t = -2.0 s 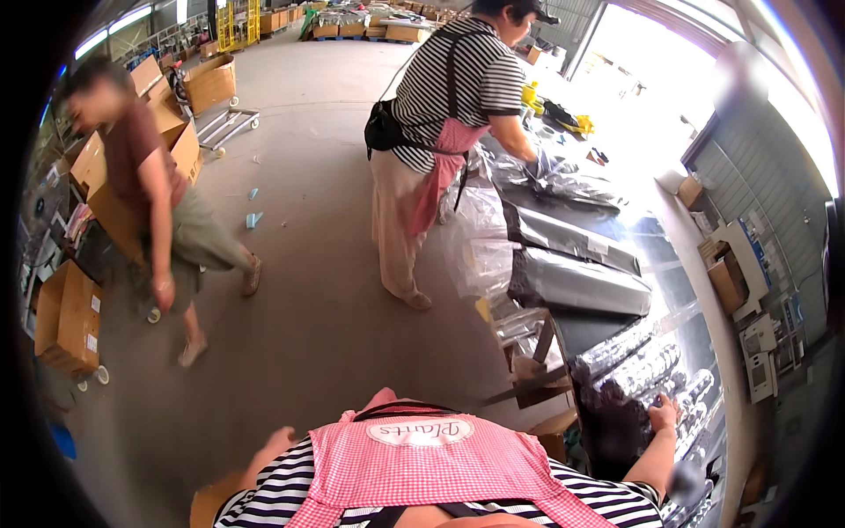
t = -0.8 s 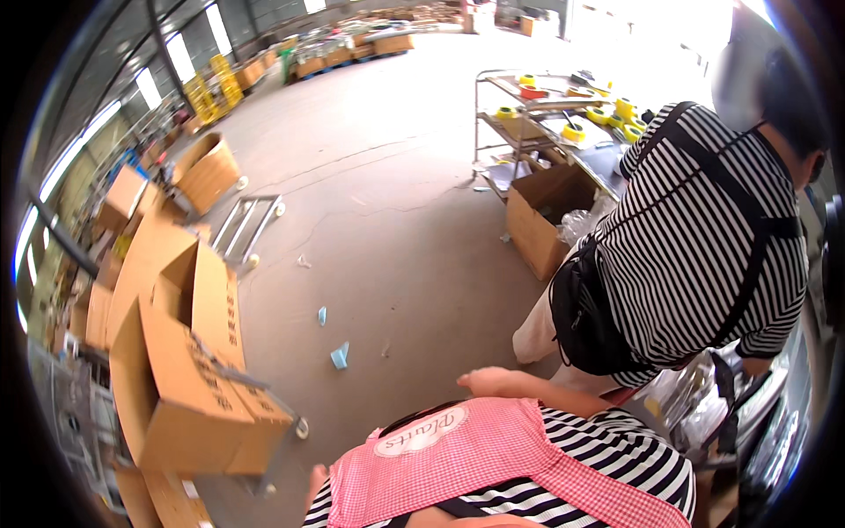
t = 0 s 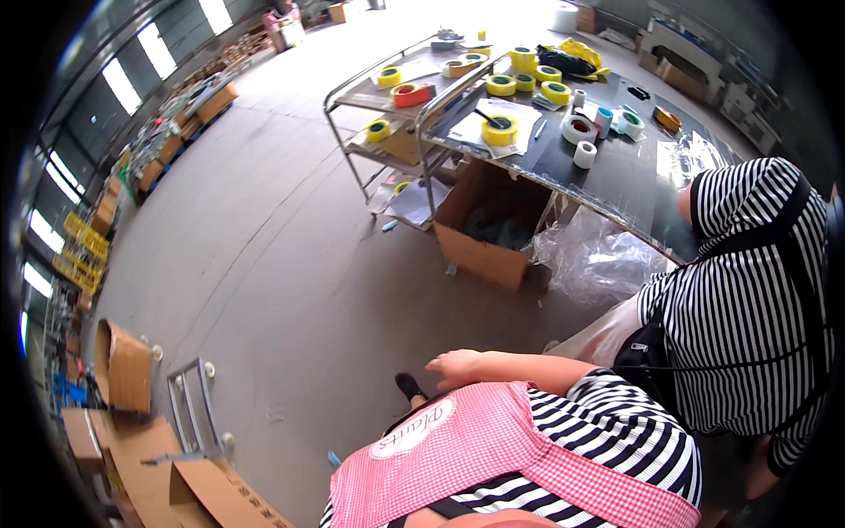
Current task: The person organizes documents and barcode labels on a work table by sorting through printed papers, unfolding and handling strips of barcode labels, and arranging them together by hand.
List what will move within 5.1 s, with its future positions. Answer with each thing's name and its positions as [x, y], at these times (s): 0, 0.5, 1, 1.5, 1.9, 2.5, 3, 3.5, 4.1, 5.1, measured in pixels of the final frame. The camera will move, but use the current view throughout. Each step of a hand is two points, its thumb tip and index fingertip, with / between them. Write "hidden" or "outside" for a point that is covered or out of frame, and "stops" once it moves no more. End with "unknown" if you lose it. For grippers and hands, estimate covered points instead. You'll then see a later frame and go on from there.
left hand: [358, 482]/[347, 476] [308, 226]/[304, 215] [414, 168]/[421, 157] [469, 110]/[472, 109] [481, 115]/[480, 111] [481, 117]/[481, 114] [483, 119]/[485, 114] [512, 108]/[519, 102] [534, 117]/[539, 114] [535, 116]/[542, 112]
right hand: [442, 390]/[431, 370] [484, 305]/[493, 291] [511, 155]/[512, 149] [505, 133]/[519, 130] [511, 140]/[519, 139] [507, 140]/[512, 136] [507, 142]/[513, 137] [541, 122]/[545, 120] [550, 98]/[551, 96] [559, 101]/[562, 94]

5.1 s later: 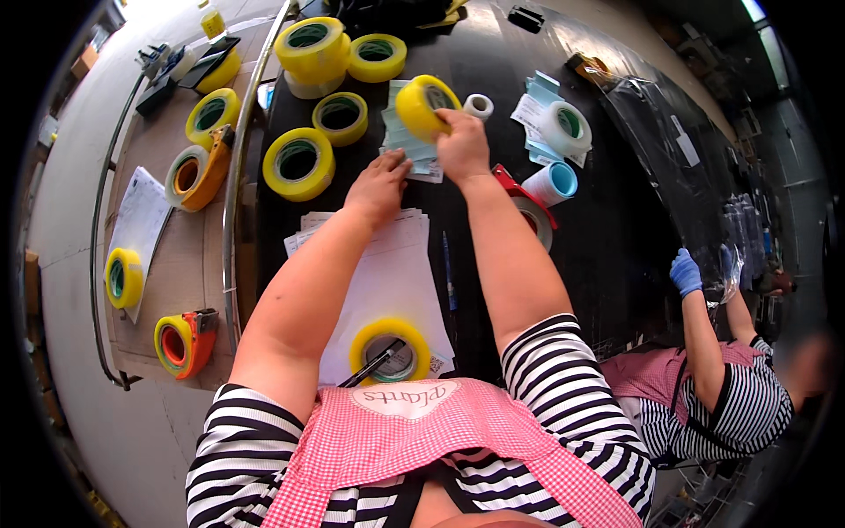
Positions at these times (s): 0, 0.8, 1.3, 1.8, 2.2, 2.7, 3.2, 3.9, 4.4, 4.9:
printed paper sheet: [380, 288] [380, 288] [380, 288] [380, 288] [380, 288] [375, 288] [389, 329] [394, 339] stops
left hand: [401, 182]/[408, 161] [398, 185]/[404, 164] [370, 160]/[384, 151] [351, 170]/[361, 160] [313, 236]/[313, 216] [311, 249]/[309, 236] [332, 367]/[327, 367] [338, 380]/[339, 376] stops
right hand: [439, 131]/[438, 112] [422, 139]/[416, 124] [423, 134]/[419, 121] [422, 136]/[419, 121] [423, 135]/[419, 119] [388, 178]/[385, 162] [408, 213]/[402, 189] [419, 215]/[410, 187] [419, 219]/[410, 191] [427, 215]/[416, 188]

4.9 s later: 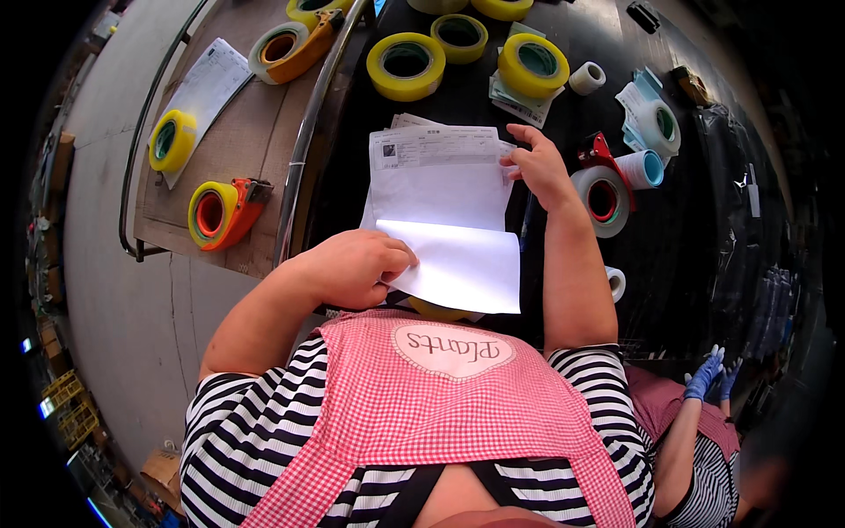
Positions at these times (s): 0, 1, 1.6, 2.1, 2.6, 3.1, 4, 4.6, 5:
printed paper sheet: [452, 264] [403, 177] stops
clear tape roll with green core: [659, 125] [656, 124] [684, 210] [669, 228] stops
bundle of blue-backed barcode labels: [643, 116] [643, 116] [635, 112] [633, 114] [631, 114] [628, 105] [701, 159] [501, 232] [447, 242]
white barcode label strip: hidden [702, 133] [702, 133] [688, 132] [668, 116] [663, 103] [815, 224] [625, 456] outside
left hand: [379, 288]/[378, 283] [604, 129]/[608, 122] [605, 125]/[610, 115] [602, 130]/[613, 118] [600, 133]/[612, 119] [600, 134]/[613, 120] [681, 154]/[680, 145] [493, 233]/[501, 201] [436, 244]/[451, 210]
right hand: [514, 155]/[507, 127] [646, 140]/[648, 125] [654, 216]/[666, 208] [654, 149]/[669, 143] [630, 113]/[643, 113] [623, 104]/[626, 102] [707, 160]/[701, 140] [552, 240]/[566, 216] [531, 252]/[539, 225]

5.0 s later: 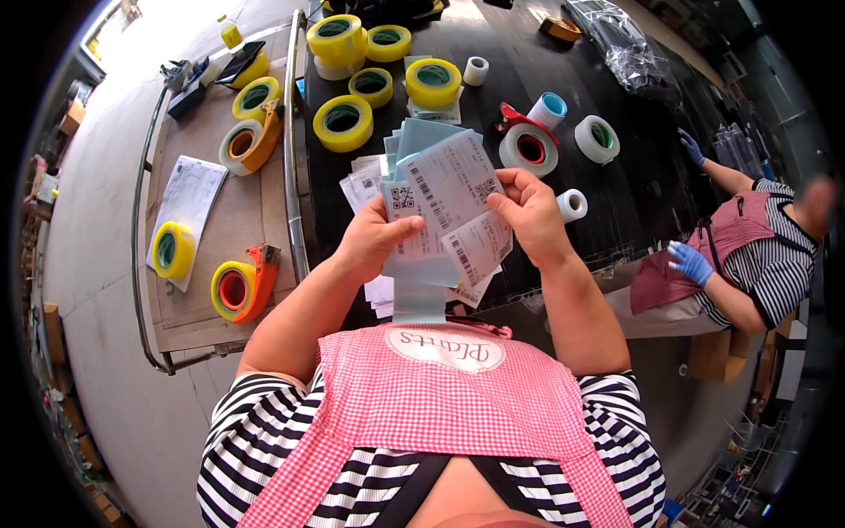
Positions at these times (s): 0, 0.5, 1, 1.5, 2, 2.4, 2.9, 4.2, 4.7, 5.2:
bundle of blue-backed barcode labels: [429, 215] [407, 225] [424, 219] [447, 228] [437, 215] [456, 215] [456, 224] [442, 239] [463, 244] [450, 223]
white barcode label strip: [459, 206] [461, 227] [486, 237] [448, 327] [505, 275] [473, 284] [462, 307] [575, 268] [630, 332] [616, 340]
left hand: [422, 220]/[423, 199] [399, 229]/[403, 202] [417, 221]/[418, 197] [442, 213]/[447, 210] [425, 192]/[434, 195] [443, 201]/[452, 201] [436, 204]/[445, 202] [418, 211]/[432, 213] [432, 225]/[448, 219] [427, 215]/[441, 207]
right hand: [491, 196]/[487, 177] [542, 207]/[538, 183] [548, 220]/[547, 198] [484, 240]/[489, 248] [552, 228]/[570, 193] [509, 230]/[513, 233] [498, 227]/[490, 229] [552, 211]/[536, 198] [508, 222]/[500, 221] [519, 249]/[512, 240]

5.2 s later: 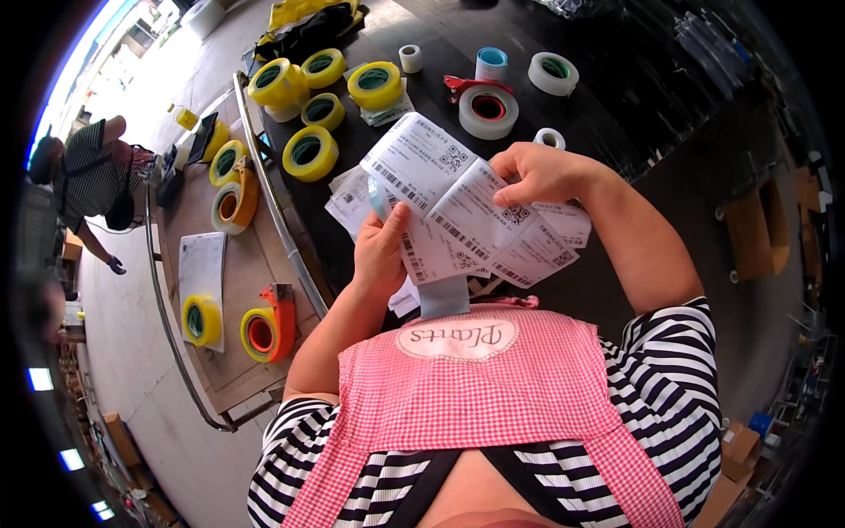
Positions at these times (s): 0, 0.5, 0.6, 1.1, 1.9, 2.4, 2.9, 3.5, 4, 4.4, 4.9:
bundle of blue-backed barcode labels: [425, 205] [420, 207] [420, 206] [416, 198] [404, 201] [410, 201] [430, 203] [437, 211] [442, 211] [439, 211] [430, 213]
white barcode label strip: [544, 246] [546, 238] [546, 237] [556, 224] hidden hidden hidden hidden hidden hidden hidden
white barcode label strip: hidden hidden hidden [418, 191] [407, 197] [412, 199] [437, 193] [445, 195] [446, 191] [446, 194] [509, 123]
right hand: [498, 204]/[491, 199] [503, 209]/[493, 202] [504, 210]/[495, 202] [499, 212]/[508, 201] [501, 162]/[487, 170] [522, 188]/[515, 146] [459, 187]/[472, 179] [462, 173]/[461, 184] [450, 165]/[457, 173] [447, 167]/[454, 176] [529, 111]/[523, 110]

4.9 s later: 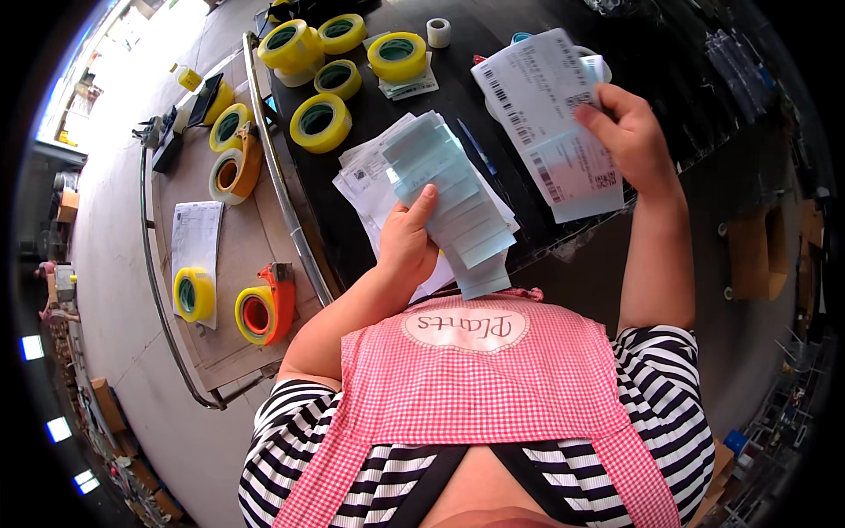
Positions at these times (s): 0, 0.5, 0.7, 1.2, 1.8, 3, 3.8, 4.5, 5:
bundle of blue-backed barcode labels: [449, 201] [464, 204] [473, 198] [487, 202] [500, 176] [575, 127] [572, 138] [564, 132] [568, 132]
white barcode label strip: [552, 121] [508, 183] [492, 188] [509, 200] [575, 145] [620, 120] stops
left hand: [428, 186]/[434, 178] [447, 182]/[457, 174] [441, 183]/[457, 178] [462, 190]/[474, 183] [483, 161]/[478, 150] [570, 112]/[561, 111] [575, 136]/[559, 123] [571, 122]/[547, 109] [579, 129]/[556, 114]
right hand: [575, 113]/[565, 109] [526, 162]/[513, 147] [517, 165]/[502, 155] [535, 180]/[512, 160] [589, 126]/[571, 116] [596, 114]/[578, 105] [598, 112]/[583, 109] [620, 103]/[604, 90] [588, 107]/[587, 111]

